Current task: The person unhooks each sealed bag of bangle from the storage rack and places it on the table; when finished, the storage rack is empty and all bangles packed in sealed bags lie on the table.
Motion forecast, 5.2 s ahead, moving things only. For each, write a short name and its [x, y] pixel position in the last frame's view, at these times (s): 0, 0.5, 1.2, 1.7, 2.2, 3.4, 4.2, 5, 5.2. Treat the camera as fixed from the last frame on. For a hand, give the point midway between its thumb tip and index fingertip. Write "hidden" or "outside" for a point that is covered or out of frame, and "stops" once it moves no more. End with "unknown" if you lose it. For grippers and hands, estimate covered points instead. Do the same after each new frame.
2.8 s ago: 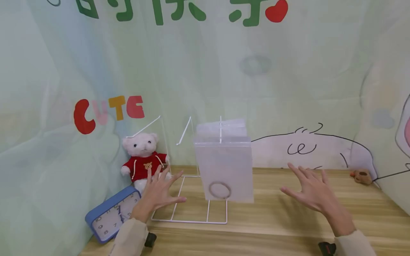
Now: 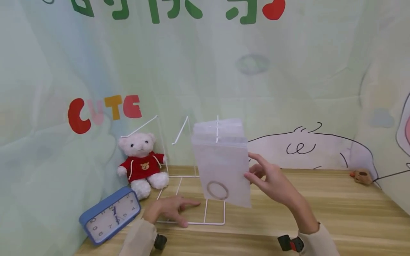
sealed bag with dark brown bangle: [223, 174] [224, 172] [232, 171] [233, 173] [242, 178] [286, 163] [289, 164] [280, 175] [278, 183]
right hand: [235, 165] [235, 168] [244, 163] [247, 161] [250, 160] [301, 149] [303, 152] [290, 164] [285, 167]

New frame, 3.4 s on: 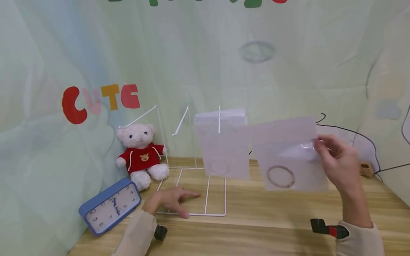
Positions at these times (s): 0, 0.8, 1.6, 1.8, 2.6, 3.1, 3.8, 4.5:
sealed bag with dark brown bangle: [290, 155] [291, 155] [282, 168] [279, 175] [272, 187] [267, 190] [260, 199] [260, 199]
right hand: [305, 141] [306, 144] [292, 156] [287, 159] [276, 165] [271, 171] [268, 174] [256, 161]

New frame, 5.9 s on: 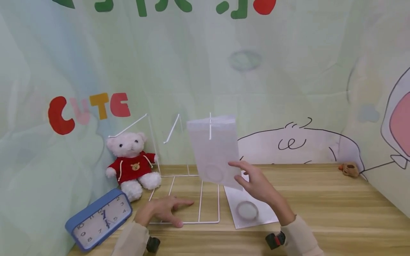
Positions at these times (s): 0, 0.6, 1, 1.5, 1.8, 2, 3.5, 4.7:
sealed bag with pale pink bangle: [215, 153] [219, 156] [225, 155] [228, 157] [235, 156] [238, 156] [285, 145] [305, 176]
right hand: [224, 170] [229, 166] [233, 162] [240, 160] [246, 159] [249, 157] [290, 146] [304, 167]

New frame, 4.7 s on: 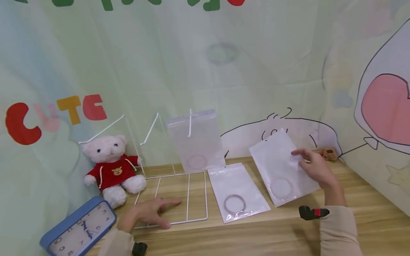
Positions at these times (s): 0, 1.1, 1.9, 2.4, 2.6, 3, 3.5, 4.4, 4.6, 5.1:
sealed bag with pale pink bangle: [284, 168] [284, 181] [283, 186] stops
sealed bag with pink bangle: [197, 142] [197, 142] [197, 142] [197, 142] [197, 142] [197, 142] [197, 142] [199, 141] [200, 140] [207, 141]
right hand: [287, 158] [288, 173] [284, 168] [261, 158] [252, 153] [229, 147] [212, 149] [208, 149] [210, 145] [214, 142]

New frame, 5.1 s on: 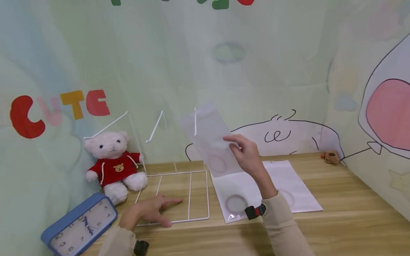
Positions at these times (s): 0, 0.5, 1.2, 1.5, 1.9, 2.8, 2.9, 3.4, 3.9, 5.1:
sealed bag with pink bangle: [212, 141] [216, 143] [219, 151] [219, 153] [222, 154] [228, 159] [231, 158] [262, 153] [289, 150] [336, 151]
right hand: [219, 141] [223, 143] [230, 151] [231, 153] [233, 153] [244, 154] [248, 153] [276, 151] [302, 148] [343, 146]

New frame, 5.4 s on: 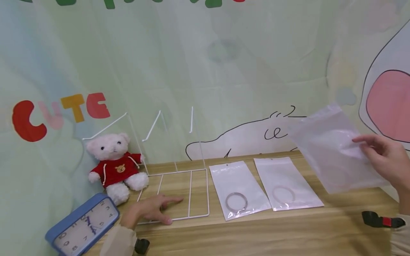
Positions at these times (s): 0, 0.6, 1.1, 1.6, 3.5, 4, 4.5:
sealed bag with pink bangle: [337, 149] [339, 164] [340, 172] [337, 177] hidden [338, 189] [338, 189]
right hand: [347, 143] [345, 154] [342, 158] [343, 165] unknown

